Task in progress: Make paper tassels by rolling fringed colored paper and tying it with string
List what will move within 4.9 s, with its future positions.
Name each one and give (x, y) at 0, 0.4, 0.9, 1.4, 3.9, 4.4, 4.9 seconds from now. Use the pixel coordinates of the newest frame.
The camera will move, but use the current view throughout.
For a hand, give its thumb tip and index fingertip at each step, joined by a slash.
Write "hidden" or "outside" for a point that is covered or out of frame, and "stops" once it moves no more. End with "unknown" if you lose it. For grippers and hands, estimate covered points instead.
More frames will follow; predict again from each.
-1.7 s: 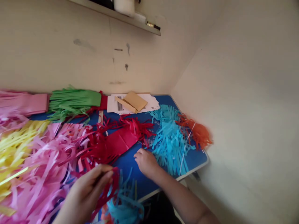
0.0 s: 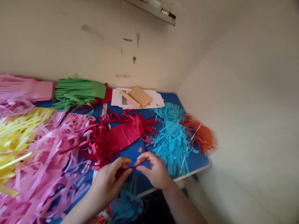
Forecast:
red paper tassel: (131, 169) (131, 170) (135, 166) (136, 167) hidden hidden (143, 185)
white string: (188, 147) (188, 147) (188, 147) (188, 147) (194, 150) (186, 150) (175, 149)
orange fringed paper: (202, 136) (202, 136) (202, 136) (202, 136) (202, 136) (188, 130) (176, 125)
right hand: (136, 167)/(136, 160) (134, 168)/(135, 171) (137, 166)/(137, 167) (138, 167)/(137, 167) (202, 129)/(196, 131) unknown

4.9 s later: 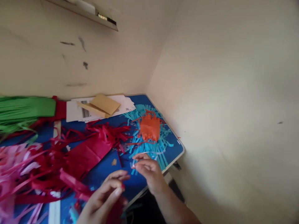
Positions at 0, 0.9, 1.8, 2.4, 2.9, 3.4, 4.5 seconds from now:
red paper tassel: (112, 208) (100, 222) (97, 220) (99, 222) (107, 198) (79, 218) (97, 219)
white string: (143, 154) (128, 173) (107, 192) (103, 182) (132, 166) (163, 162) (168, 147)
left hand: (121, 189)/(123, 195) (100, 195)/(104, 199) (88, 198)/(89, 192) (92, 198)/(87, 199) (107, 193)/(108, 184) outside/(111, 221) outside
right hand: (140, 165)/(136, 169) (134, 141)/(135, 138) (104, 186)/(103, 171) (100, 191)/(96, 180) (147, 149)/(144, 157) (157, 131)/(156, 129) outside

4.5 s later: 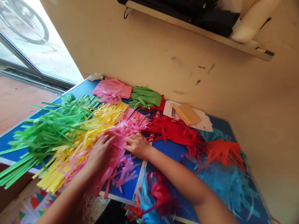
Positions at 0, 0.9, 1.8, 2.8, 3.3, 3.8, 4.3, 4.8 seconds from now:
pink fringed paper sheet: (116, 148) (117, 153) (118, 122) (181, 155) (179, 155) (176, 153) stops
left hand: (109, 145)/(115, 137) (120, 148)/(117, 154) (104, 99)/(103, 84) (163, 163)/(170, 158) (161, 160)/(166, 162) (163, 148)/(158, 149) (164, 152)/(161, 152) (163, 147)/(157, 150)
right hand: (125, 148)/(125, 149) (136, 147)/(136, 147) (113, 180)/(117, 164) (168, 175)/(169, 156) (177, 163)/(172, 161) (176, 153)/(177, 155) stops

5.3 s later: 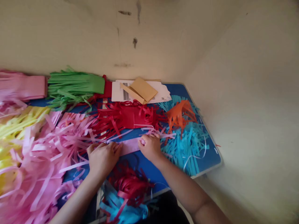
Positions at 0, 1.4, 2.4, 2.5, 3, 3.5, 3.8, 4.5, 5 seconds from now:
pink fringed paper sheet: (130, 146) (131, 142) (132, 140) (131, 139) (130, 141) stops
left hand: (120, 143)/(114, 149) (123, 147)/(125, 144) (123, 143)/(128, 143) (127, 145)/(128, 143) (120, 145)/(125, 144) (121, 141)/(115, 145) (118, 143)/(125, 142) (120, 146)/(126, 143) (122, 144)/(119, 144)
right hand: (140, 140)/(141, 143) (142, 144)/(139, 140) (138, 142)/(139, 142) (137, 141)/(138, 142) (138, 139)/(138, 141) (142, 136)/(144, 137) (140, 138)/(140, 139) (137, 139)/(137, 140) (140, 137)/(143, 138)

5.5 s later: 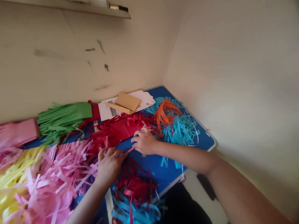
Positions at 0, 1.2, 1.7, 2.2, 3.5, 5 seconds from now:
pink fringed paper sheet: (127, 152) (132, 189) (128, 190) hidden (134, 180) (133, 185)
left hand: (120, 156)/(128, 153) (113, 176)/(117, 173) (113, 182)/(117, 176) unknown
right hand: (134, 147)/(135, 148) (119, 173)/(120, 171) (118, 170)/(119, 166) (152, 170)/(150, 170) (139, 174)/(139, 175) (135, 182)/(136, 185)

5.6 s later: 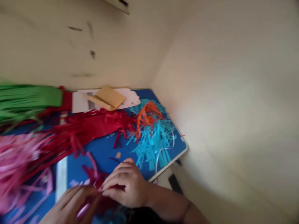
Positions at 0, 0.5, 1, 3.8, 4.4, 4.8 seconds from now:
pink fringed paper sheet: (89, 202) (82, 211) (75, 221) outside stops
white string: (162, 150) (161, 149) (139, 150) hidden hidden hidden
right hand: (111, 185)/(110, 191) (169, 113)/(171, 113) (103, 179)/(105, 182) (83, 196)/(77, 204) outside outside

